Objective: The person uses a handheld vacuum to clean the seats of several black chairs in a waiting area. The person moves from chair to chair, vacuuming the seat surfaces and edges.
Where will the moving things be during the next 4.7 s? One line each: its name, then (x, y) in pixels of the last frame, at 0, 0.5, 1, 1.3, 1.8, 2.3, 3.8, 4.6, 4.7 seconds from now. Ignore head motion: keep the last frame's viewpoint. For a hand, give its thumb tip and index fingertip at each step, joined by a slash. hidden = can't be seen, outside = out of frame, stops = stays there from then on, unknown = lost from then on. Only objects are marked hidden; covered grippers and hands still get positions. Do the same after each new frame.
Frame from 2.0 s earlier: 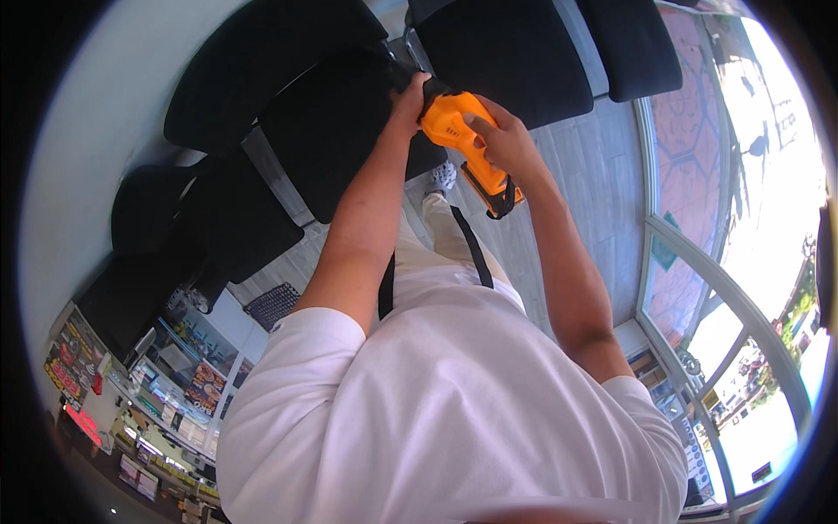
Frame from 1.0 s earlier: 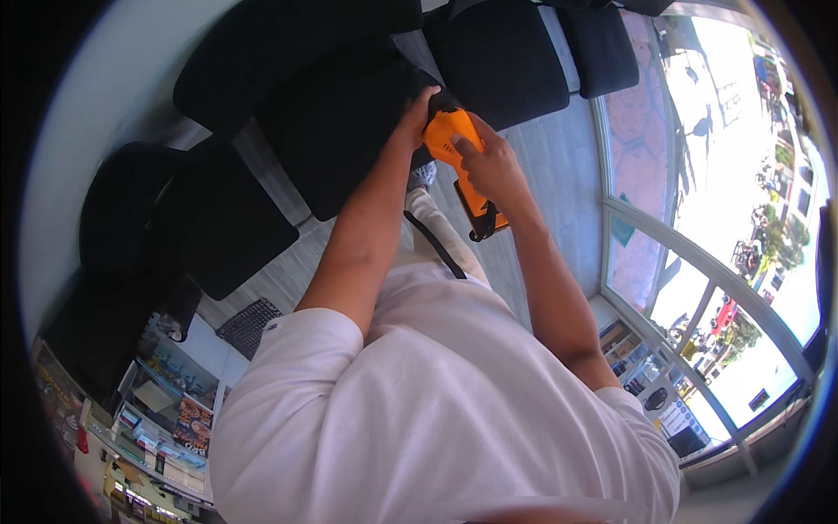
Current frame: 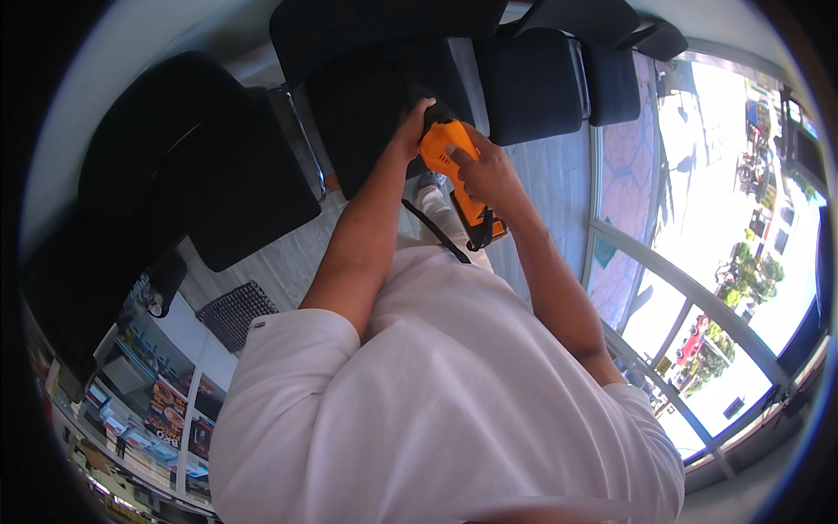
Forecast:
orange and black handheld vacuum: (445, 143) (417, 153) (387, 165) (372, 171) (379, 171) (417, 161) (489, 160) (430, 188) (425, 188)
left hand: (431, 101)/(431, 113) (397, 109)/(408, 121) (368, 121)/(380, 133) (350, 131)/(362, 142) (355, 131)/(363, 142) (391, 122)/(395, 136) (478, 115)/(472, 130) (410, 142)/(421, 157) (403, 153)/(421, 167)
right hand: (453, 150)/(463, 132) (418, 164)/(431, 141) (387, 178)/(401, 149) (378, 186)/(391, 161) (388, 177)/(397, 157) (443, 160)/(432, 139) (521, 157)/(513, 146) (438, 196)/(441, 175) (428, 197)/(432, 175)

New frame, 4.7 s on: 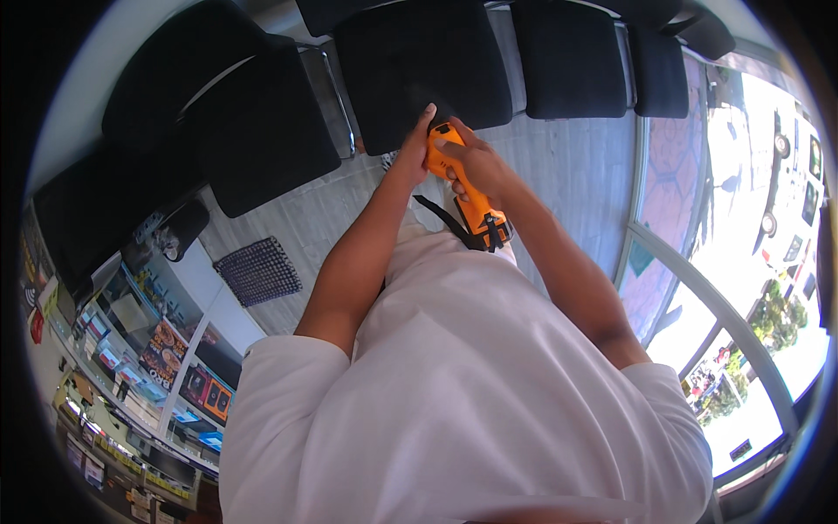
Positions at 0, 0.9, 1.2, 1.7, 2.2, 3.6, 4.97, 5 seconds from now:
orange and black handheld vacuum: (444, 141) (418, 149) (450, 140) (516, 137) (531, 148) (429, 179) (512, 174) (514, 174)
left hand: (425, 105)/(446, 124) (402, 118)/(414, 132) (437, 109)/(425, 120) (501, 104)/(491, 115) (524, 117)/(519, 130) (415, 144)/(427, 154) (505, 145)/(487, 148) (508, 145)/(489, 147)
right hand: (440, 143)/(451, 127) (426, 146)/(428, 132) (473, 133)/(466, 123) (544, 136)/(533, 125) (552, 149)/(547, 138) (428, 185)/(435, 164) (534, 182)/(530, 166) (536, 182)/(532, 166)

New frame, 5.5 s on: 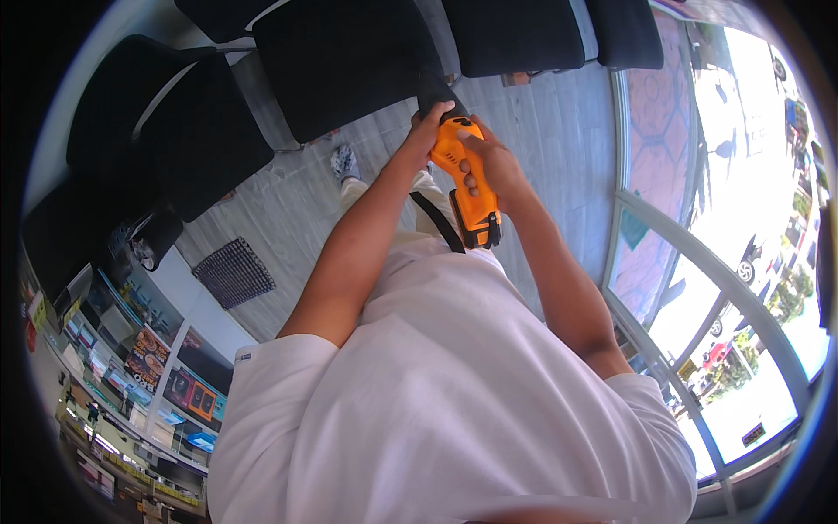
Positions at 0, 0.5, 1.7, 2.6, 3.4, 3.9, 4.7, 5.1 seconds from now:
orange and black handheld vacuum: (454, 136) (409, 165) (401, 204) (454, 184) (426, 195) (473, 183) (417, 225) (394, 239)
left hand: (449, 102)/(445, 114) (407, 130)/(406, 143) (388, 175)/(379, 177) (451, 152)/(430, 150) (411, 168)/(393, 168) (470, 155)/(441, 150) (418, 199)/(397, 180) (394, 215)/(374, 194)
right hand: (463, 136)/(470, 122) (404, 171)/(422, 151) (405, 220)/(411, 194) (465, 197)/(469, 176) (432, 212)/(438, 186) (483, 200)/(488, 179) (418, 245)/(432, 220) (394, 262)/(409, 237)

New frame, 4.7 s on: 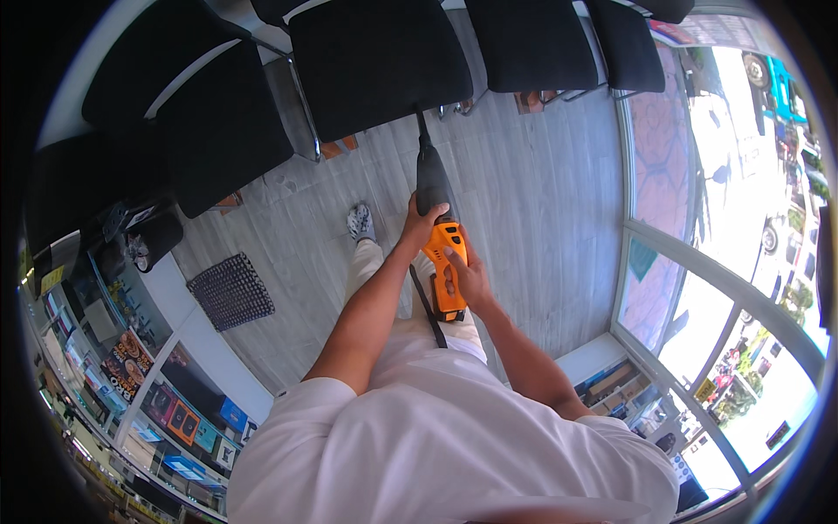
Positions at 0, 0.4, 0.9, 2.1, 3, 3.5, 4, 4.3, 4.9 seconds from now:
orange and black handheld vacuum: (444, 233) (418, 249) (388, 255) (391, 232) (521, 225) (521, 248) (517, 248) (514, 249) (511, 244)
left hand: (447, 204)/(421, 190) (419, 222)/(395, 204) (383, 228)/(362, 214) (380, 204)/(363, 199) (336, 77)/(351, 86) (341, 39)/(386, 53) (330, 35)/(383, 47) (317, 36)/(368, 42) (319, 35)/(362, 43)
right hand: (448, 249)/(460, 228) (419, 270)/(435, 247) (389, 279)/(404, 251) (388, 256)/(403, 225) (541, 261)/(534, 225) (558, 293)/(541, 249) (563, 288)/(540, 245) (564, 285)/(538, 245) (561, 282)/(535, 239)

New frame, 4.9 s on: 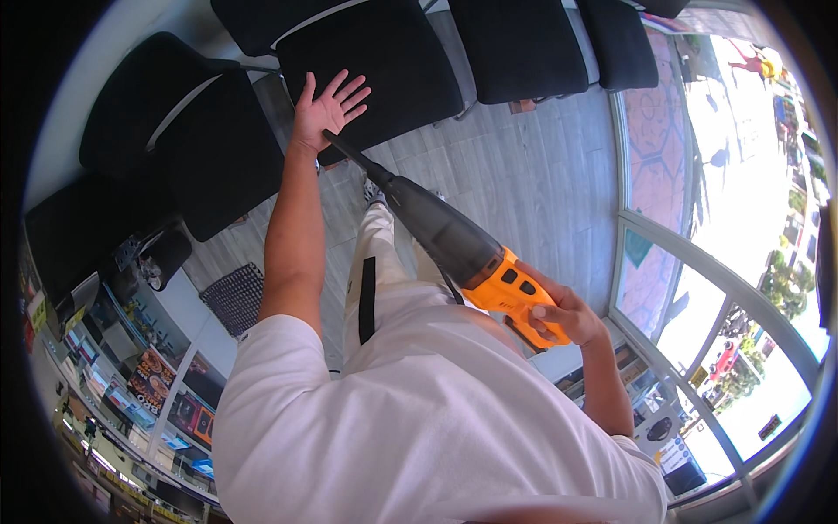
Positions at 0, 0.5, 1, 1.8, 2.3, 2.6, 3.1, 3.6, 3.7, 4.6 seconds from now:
orange and black handheld vacuum: (494, 275) (437, 191) (360, 148) (438, 120) (460, 111) (443, 122) (362, 121) (330, 101) (340, 92) (443, 67)
left hand: (306, 73)/(350, 72) (332, 130)/(337, 139) (332, 132)/(360, 140) (415, 97)/(434, 111) (440, 87)/(455, 106) (427, 96)/(441, 115) (340, 100)/(363, 117) (311, 83)/(337, 95) (324, 71)/(349, 86) (432, 44)/(449, 68)
right hand: (535, 310)/(516, 267) (453, 219)/(453, 184) (345, 147)/(359, 129) (457, 110)/(451, 108) (482, 103)/(472, 101) (453, 109)/(449, 117) (351, 113)/(374, 113) (323, 86)/(336, 95) (337, 74)/(344, 85) (455, 49)/(444, 64)

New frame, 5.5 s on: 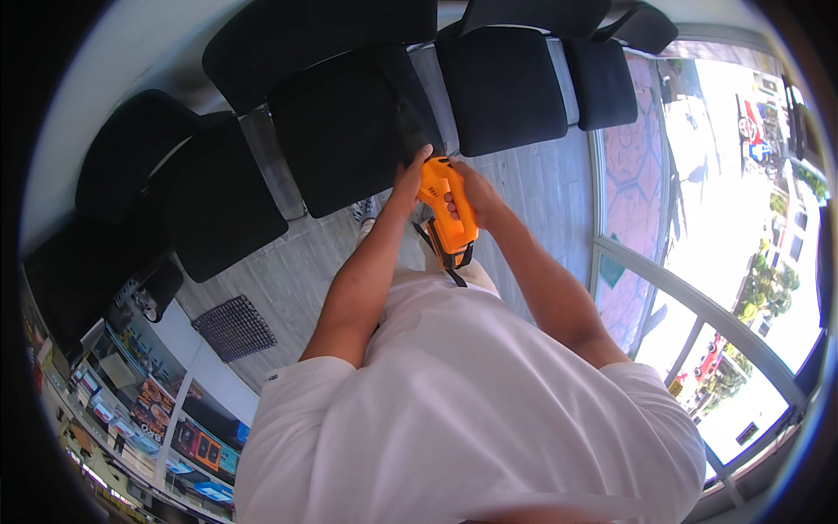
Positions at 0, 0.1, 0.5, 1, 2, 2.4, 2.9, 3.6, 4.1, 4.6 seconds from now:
orange and black handheld vacuum: (436, 173) (440, 174) (430, 168) (531, 140) (531, 147) (567, 161) (515, 153) (522, 144) (521, 136) (553, 140)
left hand: (427, 145)/(421, 155) (428, 146)/(426, 157) (410, 145)/(425, 159) (510, 115)/(511, 132) (515, 125)/(517, 140) (558, 137)/(556, 155) (500, 129)/(503, 144) (508, 120)/(511, 136) (505, 111)/(512, 128) (539, 115)/(537, 131)
right hand: (452, 160)/(439, 178) (456, 165)/(443, 171) (449, 182)/(441, 157) (561, 135)/(541, 126) (556, 148)/(541, 143) (586, 159)/(571, 154) (538, 158)/(527, 148) (539, 148)/(528, 135) (535, 138)/(529, 125) (569, 140)/(561, 133)

